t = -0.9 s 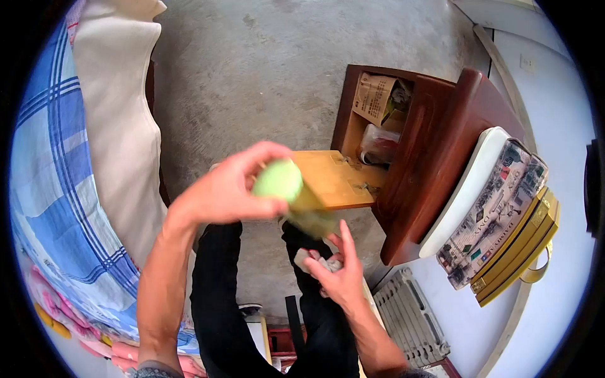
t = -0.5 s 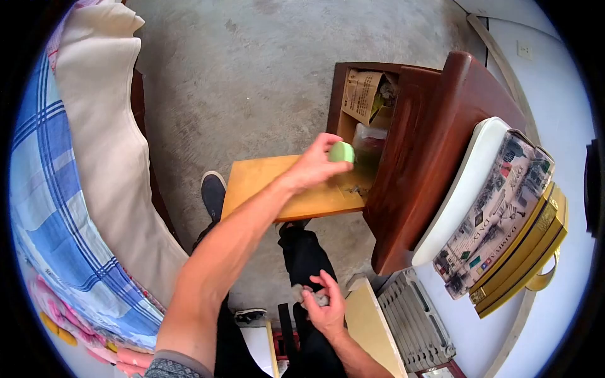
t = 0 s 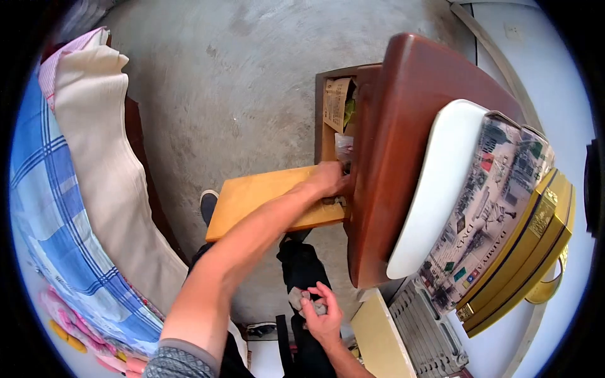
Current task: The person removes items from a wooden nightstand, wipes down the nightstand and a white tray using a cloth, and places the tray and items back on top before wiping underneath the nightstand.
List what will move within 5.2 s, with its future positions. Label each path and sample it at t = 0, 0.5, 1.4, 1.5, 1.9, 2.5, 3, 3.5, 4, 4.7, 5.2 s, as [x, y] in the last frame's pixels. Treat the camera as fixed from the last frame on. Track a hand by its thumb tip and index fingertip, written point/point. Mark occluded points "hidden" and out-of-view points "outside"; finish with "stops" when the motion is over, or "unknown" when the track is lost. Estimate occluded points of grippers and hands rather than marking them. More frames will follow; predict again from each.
gray-beige cleaning cloth: [305, 301] [307, 303] [340, 317] [347, 319] [354, 333] [356, 343] [367, 326] [383, 231] [340, 187] [386, 98] [448, 137]
left hand: [348, 176]/[341, 175] [207, 192]/[226, 202] [366, 197]/[351, 189] [374, 210]/[354, 200] [375, 214]/[346, 207] [378, 204]/[363, 200] [238, 235]/[244, 215] [226, 232]/[221, 220] [227, 223]/[222, 216] [225, 220]/[222, 215] [221, 227]/[220, 222]
right hand: [303, 302]/[318, 284] [307, 303]/[318, 289] [357, 306]/[347, 304] [365, 308]/[353, 306] [366, 327]/[360, 315] [370, 338]/[362, 328] [379, 324]/[376, 312] [386, 236]/[382, 228] [346, 190]/[341, 188] [387, 104]/[381, 102] [453, 145]/[447, 130]

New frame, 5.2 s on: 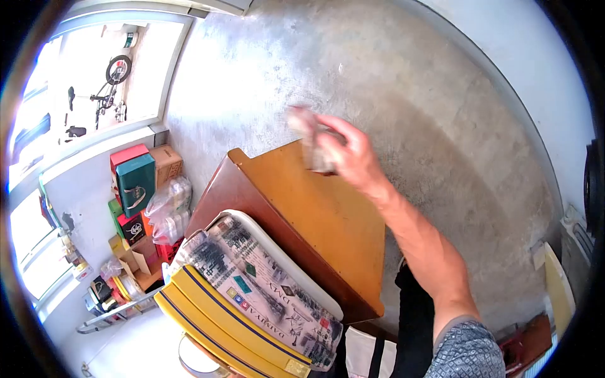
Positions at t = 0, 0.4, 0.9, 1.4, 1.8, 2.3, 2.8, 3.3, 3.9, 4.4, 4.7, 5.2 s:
gray-beige cleaning cloth: [310, 139] [323, 198] [335, 135] [386, 162] [394, 203] [396, 232] [430, 268] [450, 367] outside outside hidden hidden
left hand: [254, 294]/[265, 291] [255, 284]/[266, 282] [259, 278]/[269, 277] [259, 282]/[268, 282] [258, 283]/[267, 283] [258, 283]/[267, 284] [255, 283]/[265, 283] [232, 296]/[242, 294] [263, 365]/[260, 358] unknown
right hand: [319, 137]/[315, 124] [336, 215]/[337, 210] [341, 143]/[339, 141] [388, 162]/[386, 164] [401, 209]/[400, 207] [401, 239]/[401, 238] [439, 261]/[428, 253] outside/[450, 363] outside outside unknown

